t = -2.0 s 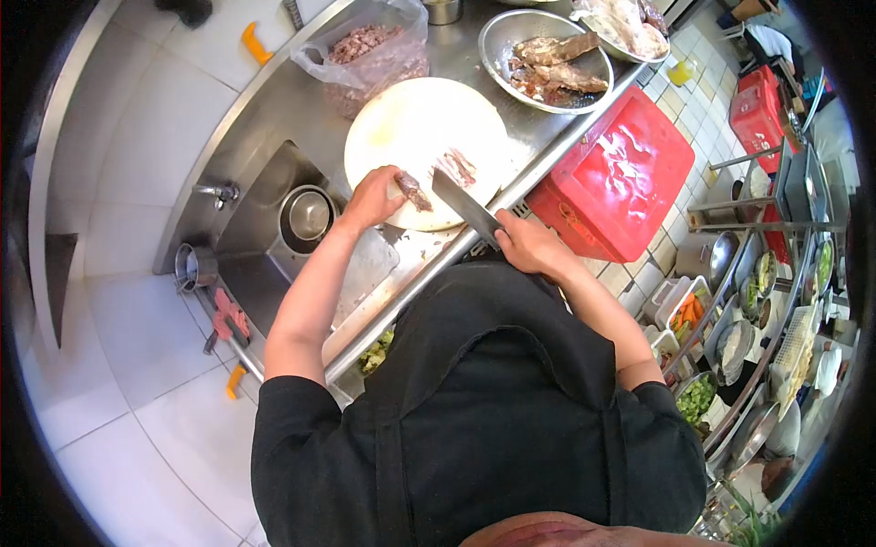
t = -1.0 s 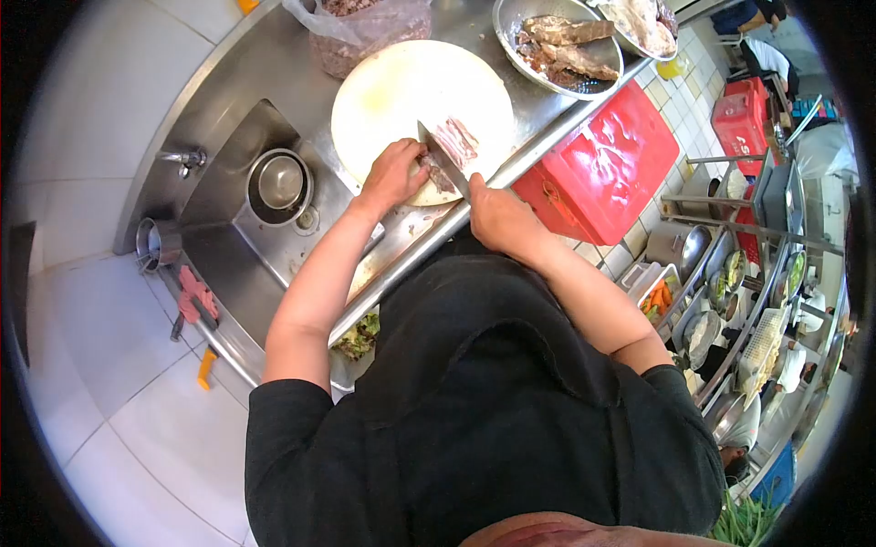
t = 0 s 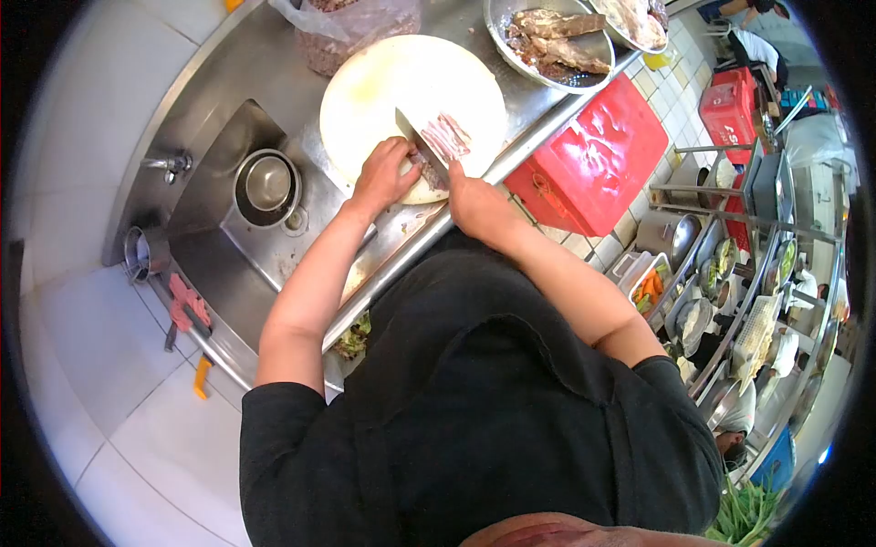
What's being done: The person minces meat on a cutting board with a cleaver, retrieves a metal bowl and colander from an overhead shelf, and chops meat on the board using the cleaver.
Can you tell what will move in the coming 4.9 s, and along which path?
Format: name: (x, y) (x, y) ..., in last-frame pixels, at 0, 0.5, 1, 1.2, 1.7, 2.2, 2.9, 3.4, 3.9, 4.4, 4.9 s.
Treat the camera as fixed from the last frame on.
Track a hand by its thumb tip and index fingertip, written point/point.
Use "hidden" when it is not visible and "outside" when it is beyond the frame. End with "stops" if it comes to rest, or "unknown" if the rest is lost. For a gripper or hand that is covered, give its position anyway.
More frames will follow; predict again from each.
steel cleaver: (423, 145) (436, 162) (422, 139) (433, 161) (426, 161) (425, 152) (422, 162) (505, 155) (544, 185) (508, 153) (486, 150)
streaky pork meat: (428, 171) (427, 172) (426, 170) (425, 174) (424, 173) (425, 173) (433, 147) (443, 143) (446, 150) (444, 147) (451, 149)
left hand: (418, 163)/(413, 148) (416, 161)/(410, 148) (415, 161)/(410, 148) (411, 161)/(411, 151) (412, 161)/(413, 154) (413, 161)/(412, 155) (415, 165)/(414, 157) (425, 167)/(421, 145) (430, 162)/(461, 122) (453, 156)/(429, 116) (449, 147)/(435, 121)
right hand: (463, 186)/(460, 176) (479, 208)/(477, 195) (464, 178)/(462, 166) (476, 202)/(474, 189) (469, 203)/(466, 189) (468, 196)/(467, 182) (466, 205)/(461, 190) (526, 198)/(534, 187) (553, 224)/(558, 216) (528, 195)/(531, 181) (514, 194)/(513, 176)

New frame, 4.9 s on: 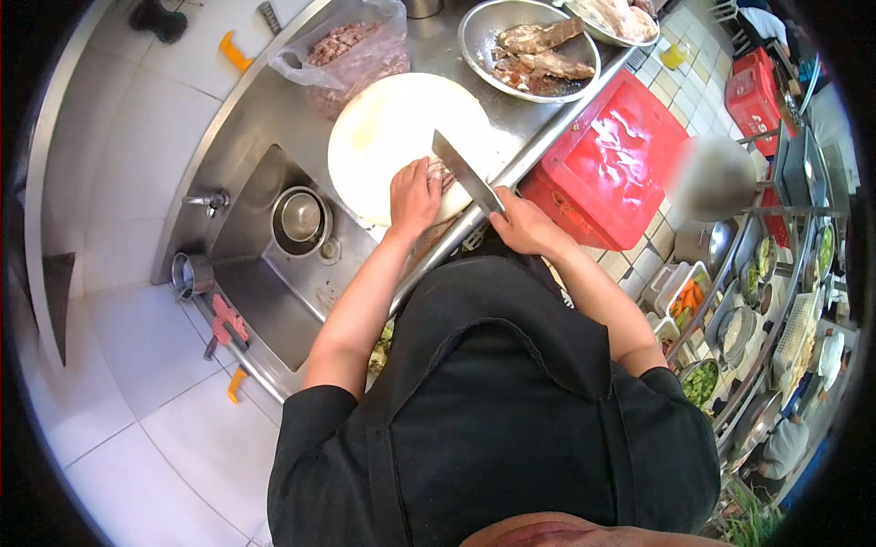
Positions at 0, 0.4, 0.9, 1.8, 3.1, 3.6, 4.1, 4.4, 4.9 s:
steel cleaver: (465, 172) (455, 161) (442, 167) (445, 172) (435, 173) (433, 166) (429, 171) (422, 156) (440, 183)
left hand: (436, 174)/(423, 152) (427, 165)/(423, 157) (429, 167)/(427, 161) (427, 168)/(426, 162) (423, 173)/(423, 166) (419, 171)/(419, 166) stops
right hand: (495, 211)/(496, 194) (487, 205)/(489, 190) (484, 207)/(486, 201) (487, 215)/(486, 204) (475, 215)/(475, 204) (477, 205)/(476, 195) (469, 208)/(467, 198) (467, 188)/(463, 175) (482, 224)/(480, 212)

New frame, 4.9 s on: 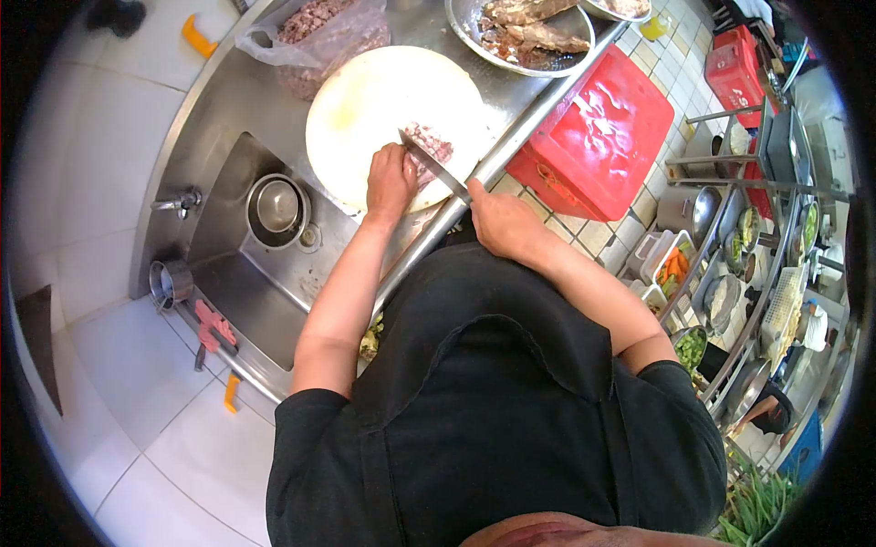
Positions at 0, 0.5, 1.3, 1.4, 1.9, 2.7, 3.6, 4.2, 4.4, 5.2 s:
steel cleaver: (435, 165) (415, 144) (431, 163) (430, 166) (410, 151) (429, 168) (428, 171) (422, 174) (416, 171) (436, 176)
streaky pork meat: (423, 165) (416, 166) (421, 166) (419, 168) (420, 169) (417, 169) (410, 173) stops
left hand: (407, 155)/(405, 149) (414, 164)/(407, 150) (409, 164)/(403, 152) (408, 161)/(404, 151) (407, 164)/(402, 152) (404, 167)/(399, 157) (416, 179)/(401, 161) (401, 167)/(395, 160) (400, 165)/(395, 159) (407, 183)/(397, 164)
right hand: (483, 208)/(481, 194) (458, 178)/(457, 168) (475, 201)/(478, 191) (473, 204)/(476, 195) (456, 181)/(454, 173) (476, 207)/(476, 197) (473, 207)/(472, 197) (467, 211)/(469, 201) (463, 211)/(463, 202) (480, 211)/(482, 203)

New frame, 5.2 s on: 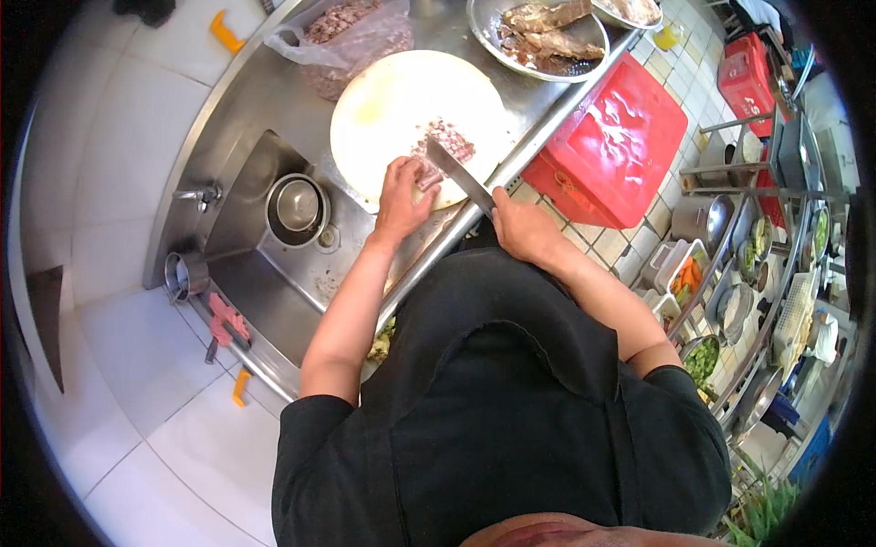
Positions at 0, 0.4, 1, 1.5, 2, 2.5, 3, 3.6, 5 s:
steel cleaver: (458, 174) (438, 171) (430, 161) (442, 171) (435, 176) (429, 154) (440, 181) (432, 170) (417, 171)
left hand: (430, 181)/(420, 162) (422, 173)/(416, 159) (423, 170)/(418, 160) (421, 178)/(414, 163) (420, 181)/(416, 165) (423, 180)/(417, 170) (420, 176)/(416, 171) (418, 178)/(414, 171) (423, 189)/(418, 180)
right hand: (500, 208)/(502, 201) (481, 207)/(483, 201) (468, 195)/(469, 187) (480, 208)/(485, 200) (478, 214)/(478, 206) (476, 189)/(474, 177) (481, 216)/(483, 207) (476, 207)/(476, 197) (464, 200)/(464, 189)

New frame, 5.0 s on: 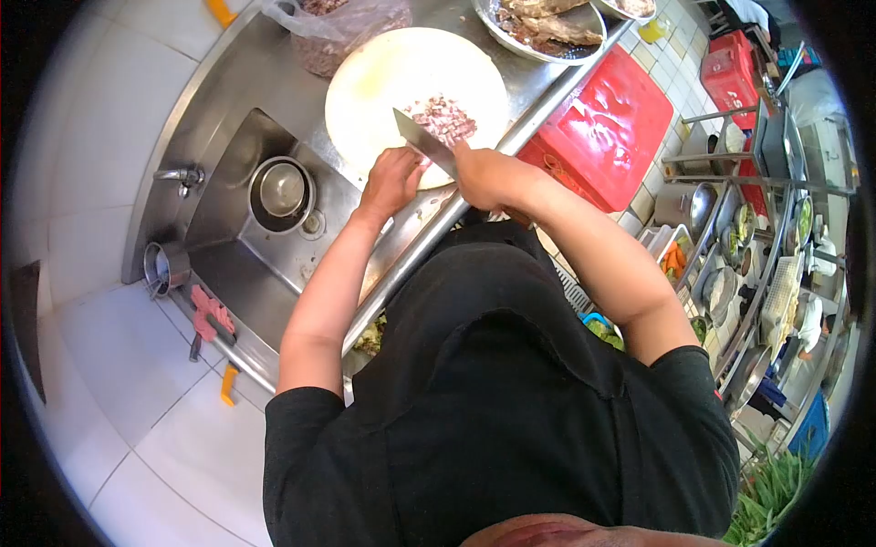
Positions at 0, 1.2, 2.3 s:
steel cleaver: (424, 142) (422, 140) (490, 126)
streaky pork meat: (426, 161) (425, 155) (453, 125)
left hand: (425, 164)/(419, 155) (422, 163)/(415, 155) (473, 153)/(455, 98)
right hand: (474, 172)/(472, 162) (471, 170)/(468, 157) (517, 152)/(513, 151)

